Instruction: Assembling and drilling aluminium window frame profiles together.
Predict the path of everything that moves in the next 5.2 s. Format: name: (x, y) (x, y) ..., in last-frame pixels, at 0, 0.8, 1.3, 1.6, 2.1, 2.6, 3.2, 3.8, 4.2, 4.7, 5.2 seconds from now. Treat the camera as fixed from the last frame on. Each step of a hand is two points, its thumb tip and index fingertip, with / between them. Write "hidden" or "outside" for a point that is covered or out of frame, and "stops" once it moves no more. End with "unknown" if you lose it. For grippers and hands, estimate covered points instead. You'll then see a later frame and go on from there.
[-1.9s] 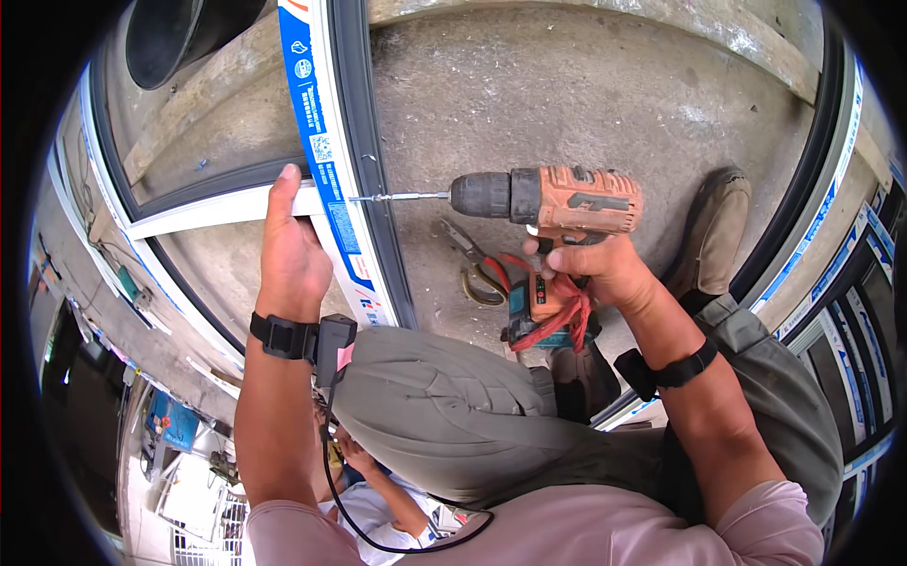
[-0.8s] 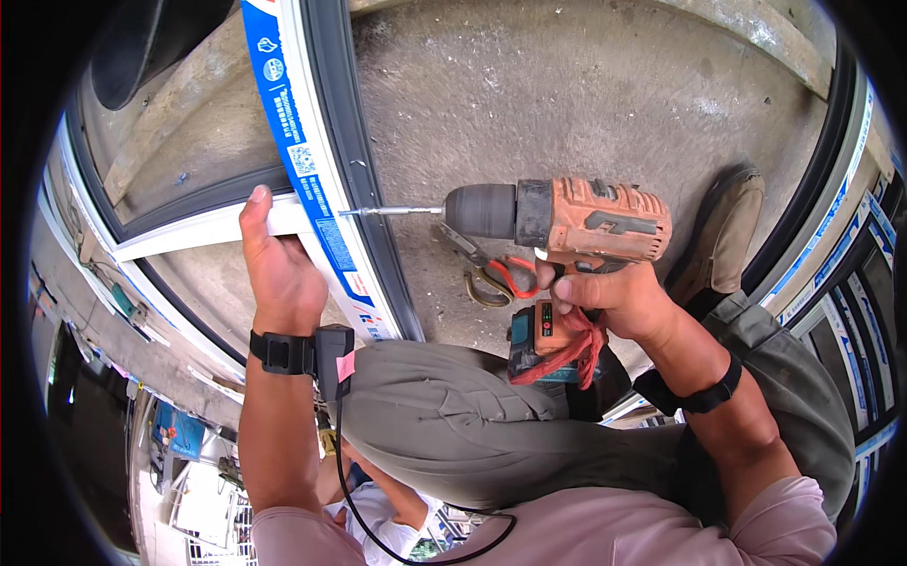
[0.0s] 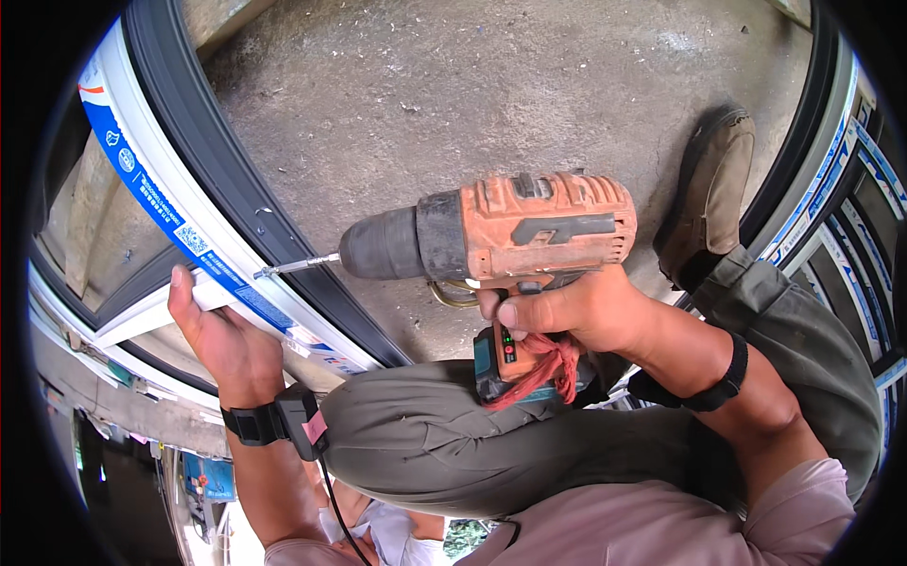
orange cordless drill: (517, 255) (506, 254) (503, 249) (497, 249) (495, 259) (492, 291) (500, 324) (492, 297) (500, 248) (506, 213) outside
left hand: (176, 271)/(202, 243) (173, 280)/(200, 249) (172, 282)/(201, 247) (174, 281)/(205, 249) (166, 290)/(195, 251) (173, 305)/(201, 261) (169, 305)/(211, 267) (174, 306)/(209, 252) (175, 292)/(210, 246) (184, 257)/(240, 218) (196, 271)/(240, 235)
right hand: (503, 311)/(488, 286) (497, 322)/(479, 287) (494, 320)/(478, 290) (484, 318)/(470, 283) (487, 343)/(459, 296) (494, 343)/(479, 276) (516, 356)/(476, 314) (505, 365)/(485, 295) (491, 313)/(478, 278) (510, 262)/(480, 226) (760, 65)/outside

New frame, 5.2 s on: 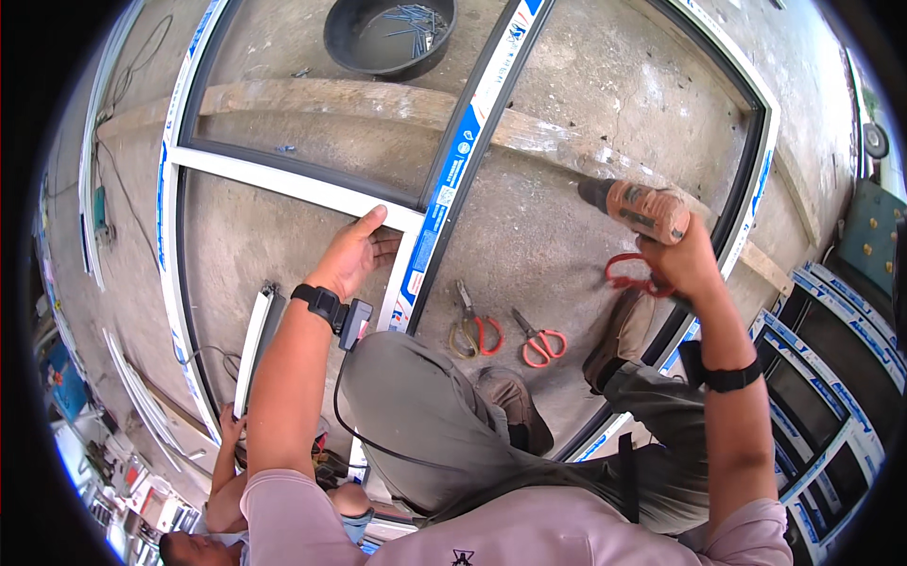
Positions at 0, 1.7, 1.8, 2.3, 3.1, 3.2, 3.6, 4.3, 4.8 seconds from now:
orange cordless drill: (642, 215) (644, 206) (705, 229) (864, 306) hidden hidden hidden hidden hidden
black plastic bucket: (390, 34) (319, 256) (320, 362) (350, 548) (138, 480) (114, 484) (70, 319) (130, 207) (122, 83)
left hand: (381, 206)/(396, 217) (380, 331)/(362, 340) (387, 428)/(368, 434) outside (147, 520)/(153, 498) unknown
right hand: (641, 241)/(644, 215) (662, 216)/(655, 199) (718, 247)/(715, 220) (869, 327)/(872, 269) unknown

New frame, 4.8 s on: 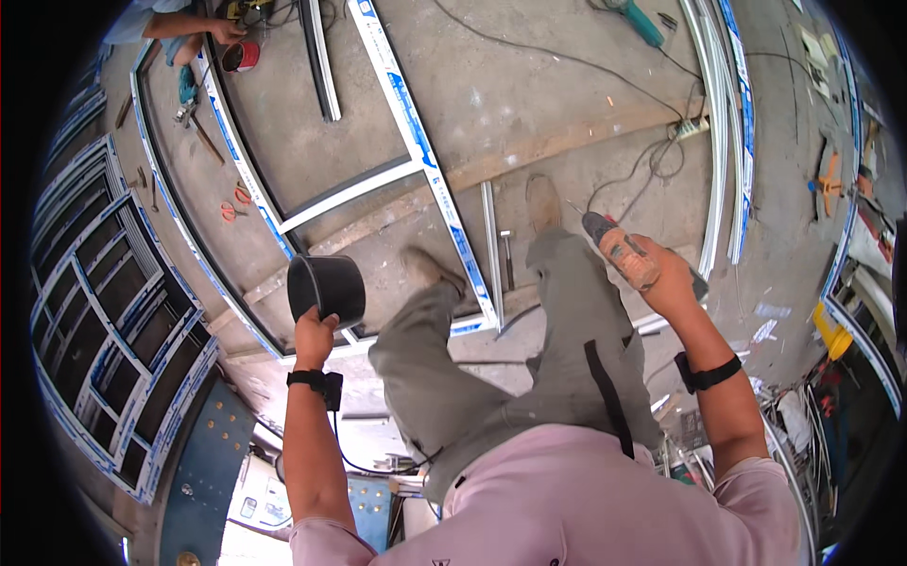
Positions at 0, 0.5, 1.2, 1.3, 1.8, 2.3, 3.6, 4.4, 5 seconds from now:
orange cordless drill: (629, 259) (565, 134) (509, 119) stops
black plastic bucket: (326, 290) (375, 228) (383, 232) (383, 231) (385, 223) (368, 209) (362, 141) stops
left hand: (334, 317)/(329, 313) (400, 246)/(393, 247) (389, 221)/(369, 213) (389, 221)/(370, 212) (402, 220)/(398, 219) (367, 235)/(359, 239) (358, 136)/(357, 131) (456, 168)/(451, 161) (430, 179)/(425, 179)
right hand: (629, 265)/(631, 233) (572, 146)/(568, 120) (518, 125)/(500, 101) (517, 126)/(500, 103) (520, 128)/(506, 105) (517, 134)/(506, 109) (518, 134)/(505, 111) (487, 153)/(481, 132) (473, 162)/(469, 161)

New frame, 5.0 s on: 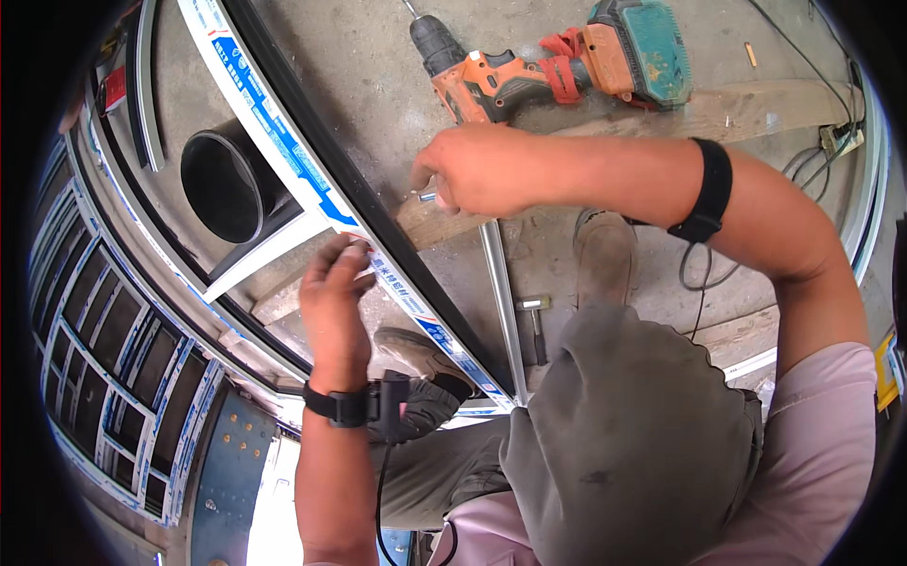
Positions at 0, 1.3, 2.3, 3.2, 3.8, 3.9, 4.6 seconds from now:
long metal screws: (427, 197) hidden (365, 185) stops
left hand: (349, 248)/(350, 236) (306, 212)/(328, 197) stops
right hand: (441, 197)/(435, 189) (398, 160)/(391, 154) (376, 188)/(386, 180) (369, 193)/(370, 167) (370, 193)/(386, 183) (369, 194)/(386, 188) (390, 163)/(382, 153)

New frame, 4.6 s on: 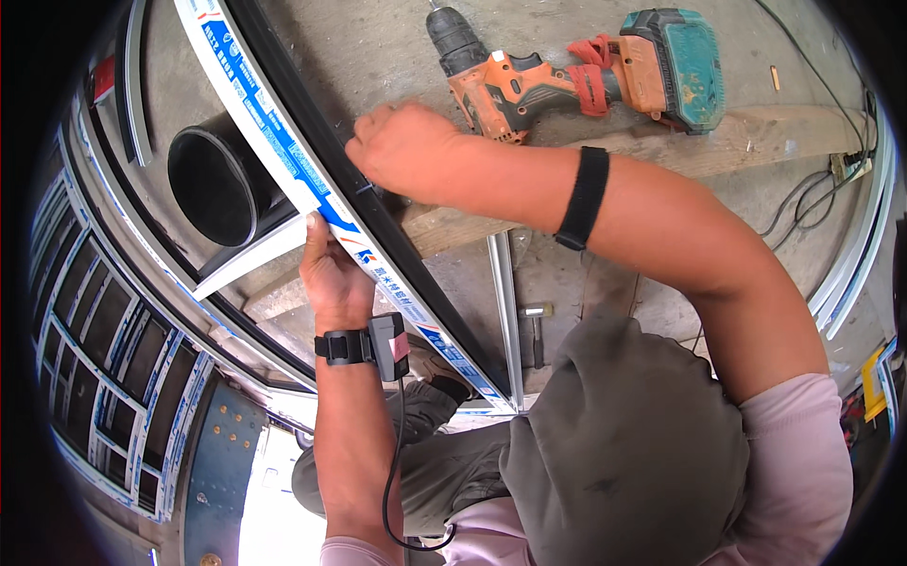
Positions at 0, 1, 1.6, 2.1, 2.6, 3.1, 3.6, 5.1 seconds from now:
orange cordless drill: (556, 85) (556, 85) (556, 85) (556, 85) (556, 85) (556, 85) (556, 85) (542, 181)
long metal screws: (364, 188) (351, 196) (353, 192) (353, 200) (355, 199) (349, 202) hidden (354, 195)
right hand: (396, 162)/(387, 151) (361, 195)/(360, 189) (369, 197)/(348, 187) (369, 200)/(351, 195) (364, 203)/(355, 199) (363, 204)/(371, 192) (365, 201)/(379, 190) (538, 201)/(516, 163)

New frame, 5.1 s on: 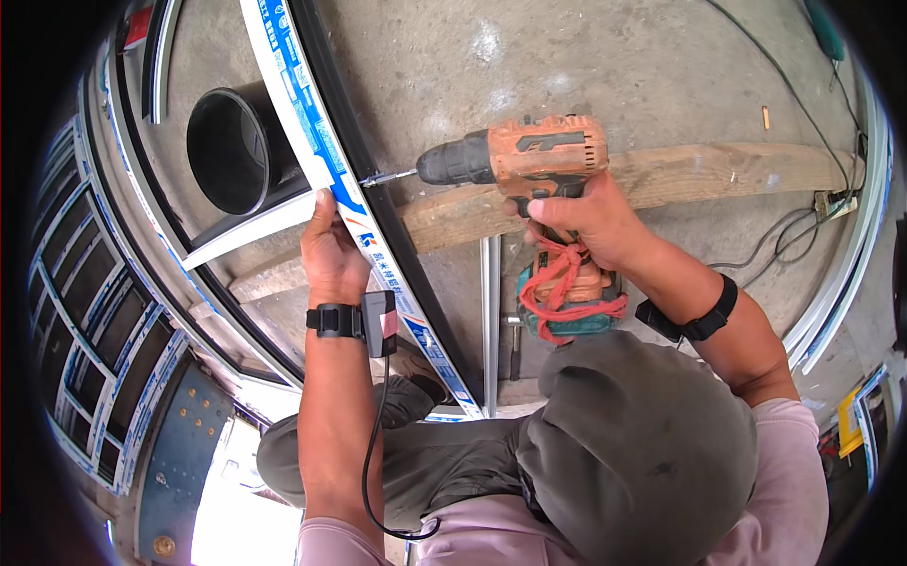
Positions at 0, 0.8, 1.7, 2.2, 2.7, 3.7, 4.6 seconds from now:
orange cordless drill: (541, 191) (546, 190) (546, 192) (540, 185) (537, 186) (529, 181) (531, 174)
right hand: (537, 206)/(520, 172) (539, 202)/(521, 173) (534, 209)/(516, 188) (528, 204)/(507, 184) (522, 209)/(507, 196) (519, 202)/(500, 185) (518, 196)/(503, 171)

